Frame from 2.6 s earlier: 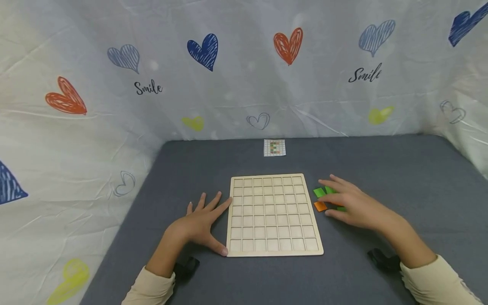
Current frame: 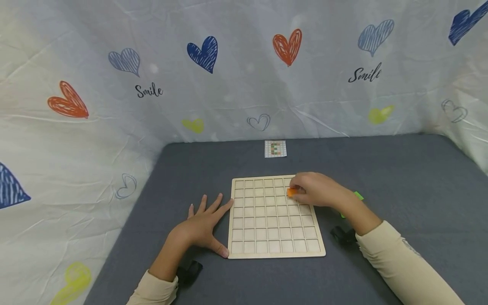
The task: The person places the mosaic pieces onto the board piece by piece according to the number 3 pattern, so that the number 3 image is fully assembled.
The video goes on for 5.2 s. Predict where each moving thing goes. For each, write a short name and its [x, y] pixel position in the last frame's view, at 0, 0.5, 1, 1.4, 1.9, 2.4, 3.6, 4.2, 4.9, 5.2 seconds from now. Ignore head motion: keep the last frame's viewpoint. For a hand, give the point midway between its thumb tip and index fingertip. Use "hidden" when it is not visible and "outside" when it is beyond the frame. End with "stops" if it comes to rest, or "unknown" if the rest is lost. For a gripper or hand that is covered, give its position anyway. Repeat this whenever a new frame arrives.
orange square tile: [292, 192] [285, 191] [283, 191] stops
right hand: [291, 196] [285, 194] [282, 194] [279, 193] [279, 194] [278, 193] [315, 186] [315, 194] stops

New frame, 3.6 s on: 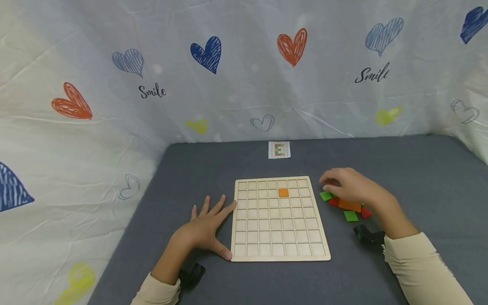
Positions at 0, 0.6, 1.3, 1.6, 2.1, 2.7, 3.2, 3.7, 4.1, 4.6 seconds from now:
green square tile: [326, 196] [325, 195] [321, 194] [321, 194] [315, 192] [306, 190] [298, 191] [289, 192] [284, 193] [277, 193]
right hand: [320, 188] [320, 197] [318, 197] [318, 196] [312, 195] [303, 194] [294, 193] [285, 195] [282, 196] [275, 197]

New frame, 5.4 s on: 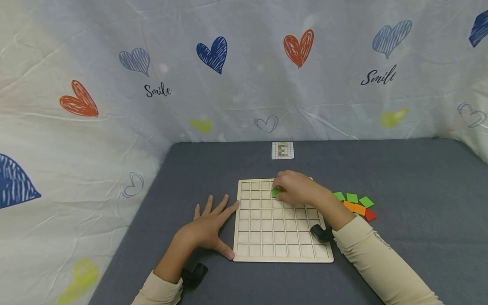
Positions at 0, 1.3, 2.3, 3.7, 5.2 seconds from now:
red quarter-circle tile: [338, 207] [338, 207] [338, 207] [338, 207] [321, 199]
right hand: [274, 197] [319, 210] [283, 205] [336, 210] [319, 205]

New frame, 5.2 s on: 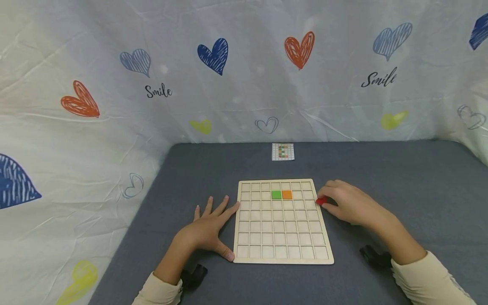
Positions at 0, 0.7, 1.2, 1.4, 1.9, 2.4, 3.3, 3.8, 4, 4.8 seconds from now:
red quarter-circle tile: [321, 201] [302, 198] [293, 196] [290, 195] [282, 196] [275, 197] [265, 195] stops
right hand: [319, 206] [302, 202] [292, 199] [289, 198] [281, 198] [274, 199] [264, 200] [264, 200] [264, 200] [279, 213]

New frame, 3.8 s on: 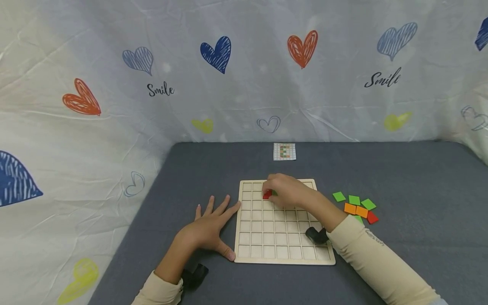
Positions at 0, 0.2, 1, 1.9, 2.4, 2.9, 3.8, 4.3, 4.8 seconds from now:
right hand: [265, 200] [265, 200] [281, 213] [322, 206] [331, 201] [334, 200] [333, 199] [329, 200] [323, 198]

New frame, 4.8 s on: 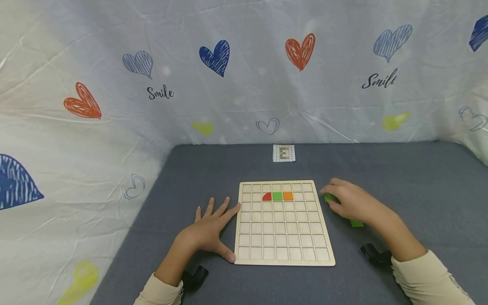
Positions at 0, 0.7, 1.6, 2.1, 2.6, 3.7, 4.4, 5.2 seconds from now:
green square tile: [329, 197] [315, 196] [296, 195] [289, 199] [279, 203] [267, 205] stops
right hand: [322, 199] [309, 199] [291, 199] [283, 202] [275, 206] [264, 209] [263, 210] [280, 213]

